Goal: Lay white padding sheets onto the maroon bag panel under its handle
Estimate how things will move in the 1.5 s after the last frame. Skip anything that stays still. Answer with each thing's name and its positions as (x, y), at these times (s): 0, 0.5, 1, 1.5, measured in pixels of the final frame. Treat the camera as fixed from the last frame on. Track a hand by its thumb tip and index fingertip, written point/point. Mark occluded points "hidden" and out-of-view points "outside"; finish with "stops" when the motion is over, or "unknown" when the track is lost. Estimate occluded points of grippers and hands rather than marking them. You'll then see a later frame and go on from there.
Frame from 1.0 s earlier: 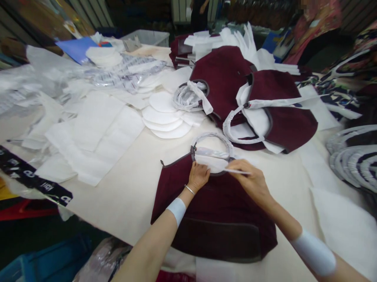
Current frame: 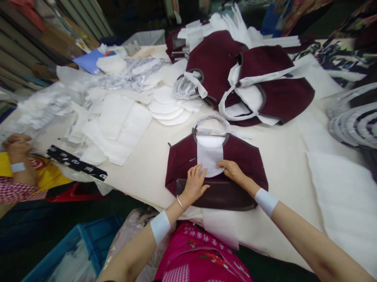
right hand: (226, 169)/(218, 170) (227, 178)/(223, 169) (226, 177)/(223, 169) (222, 176)/(218, 175)

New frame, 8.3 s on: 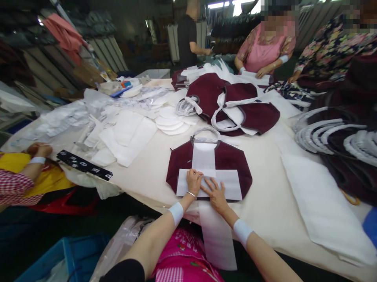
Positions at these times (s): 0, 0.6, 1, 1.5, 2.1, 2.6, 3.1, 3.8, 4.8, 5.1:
long white padding sheet: (218, 237) (218, 237) (218, 237) (218, 237) (218, 237) (218, 237) (217, 233) (213, 254) (211, 176) (210, 178)
left hand: (202, 175)/(202, 175) (203, 176)/(204, 176) (204, 180)/(201, 174) (202, 182)/(200, 170) (203, 183)/(205, 175) (203, 183)/(207, 177) (205, 184)/(208, 178) (206, 185)/(208, 178) (198, 179)/(197, 169) (200, 181)/(195, 168)
right hand: (212, 193)/(201, 184) (213, 181)/(207, 174) (211, 177)/(206, 173) (212, 177)/(207, 175) (212, 178)/(208, 178) (214, 184)/(208, 177) (238, 235)/(218, 227) (214, 224)/(208, 221) (212, 176)/(215, 174) (212, 174)/(215, 177)

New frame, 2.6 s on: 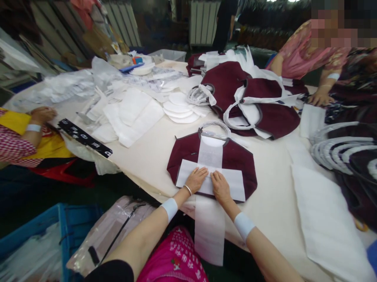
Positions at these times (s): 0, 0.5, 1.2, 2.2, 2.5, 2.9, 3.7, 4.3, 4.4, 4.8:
long white padding sheet: (210, 229) (209, 230) (203, 250) (213, 173) (211, 174) stops
left hand: (204, 179)/(209, 174) (206, 180)/(210, 175) (207, 181)/(210, 175) (200, 174)/(201, 163) (201, 176)/(198, 162) (199, 176)/(200, 162) (198, 175)/(204, 165) (201, 175)/(203, 164) (206, 169)/(208, 159) (211, 162)/(214, 154)
right hand: (216, 182)/(210, 174) (232, 237)/(213, 226) (210, 222)/(204, 218) (214, 174)/(218, 171) (215, 172)/(217, 174) (217, 164)/(220, 165) (217, 159)/(218, 165) stops

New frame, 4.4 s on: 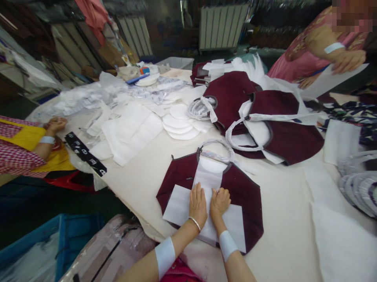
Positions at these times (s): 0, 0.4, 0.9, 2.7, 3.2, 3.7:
left hand: (201, 201)/(204, 189) (208, 191)/(213, 181) (213, 193)/(213, 180) unknown
right hand: (216, 188)/(218, 192) (216, 188)/(217, 192) (233, 188)/(230, 182) outside outside unknown

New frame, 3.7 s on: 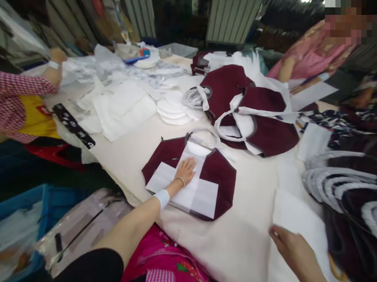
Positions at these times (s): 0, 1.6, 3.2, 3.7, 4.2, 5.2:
clear tape strip: hidden hidden outside outside (236, 189) (187, 155)

